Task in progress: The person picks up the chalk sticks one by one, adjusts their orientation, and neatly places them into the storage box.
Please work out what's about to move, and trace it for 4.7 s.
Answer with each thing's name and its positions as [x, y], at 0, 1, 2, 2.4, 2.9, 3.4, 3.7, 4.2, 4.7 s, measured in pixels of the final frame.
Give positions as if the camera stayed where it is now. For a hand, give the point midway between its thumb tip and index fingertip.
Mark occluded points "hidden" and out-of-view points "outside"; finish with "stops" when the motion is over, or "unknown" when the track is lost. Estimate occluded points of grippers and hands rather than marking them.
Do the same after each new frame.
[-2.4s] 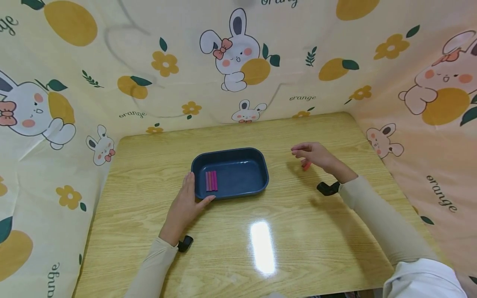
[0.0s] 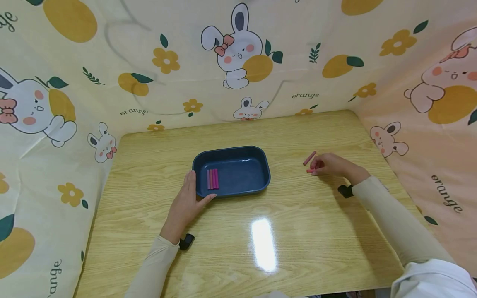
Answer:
bright coral-pink chalk stick: [313, 171] [307, 173] [291, 168] [283, 169] [271, 170] [258, 170] [251, 170] [239, 171] [228, 172]
right hand: [317, 172] [311, 173] [293, 164] [286, 164] [273, 165] [262, 165] [254, 164] [242, 166] [232, 168]

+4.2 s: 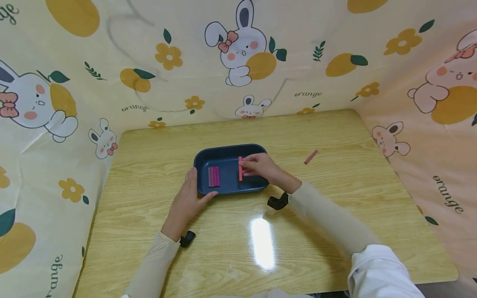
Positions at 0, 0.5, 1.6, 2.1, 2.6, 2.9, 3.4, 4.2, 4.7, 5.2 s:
bright coral-pink chalk stick: [241, 169] [230, 170] [221, 175] stops
right hand: [244, 164] [234, 166] [225, 171] [225, 171] [227, 170] [231, 168] [246, 157] [302, 139] [319, 149] [319, 156]

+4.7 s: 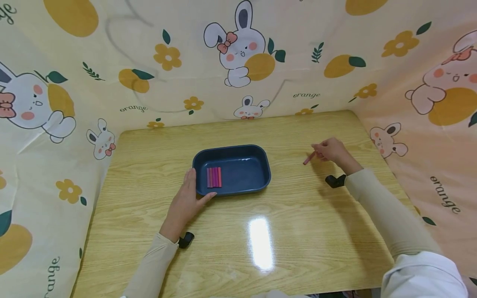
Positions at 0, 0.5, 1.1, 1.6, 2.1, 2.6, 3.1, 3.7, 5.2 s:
dusty pink chalk stick: [309, 157] [309, 158] [309, 159] [308, 159] [301, 156] [291, 151] [279, 152] [260, 159] [223, 175]
right hand: [318, 150] [317, 156] [315, 158] [313, 157] [305, 153] [296, 147] [283, 149] [263, 155] [228, 171]

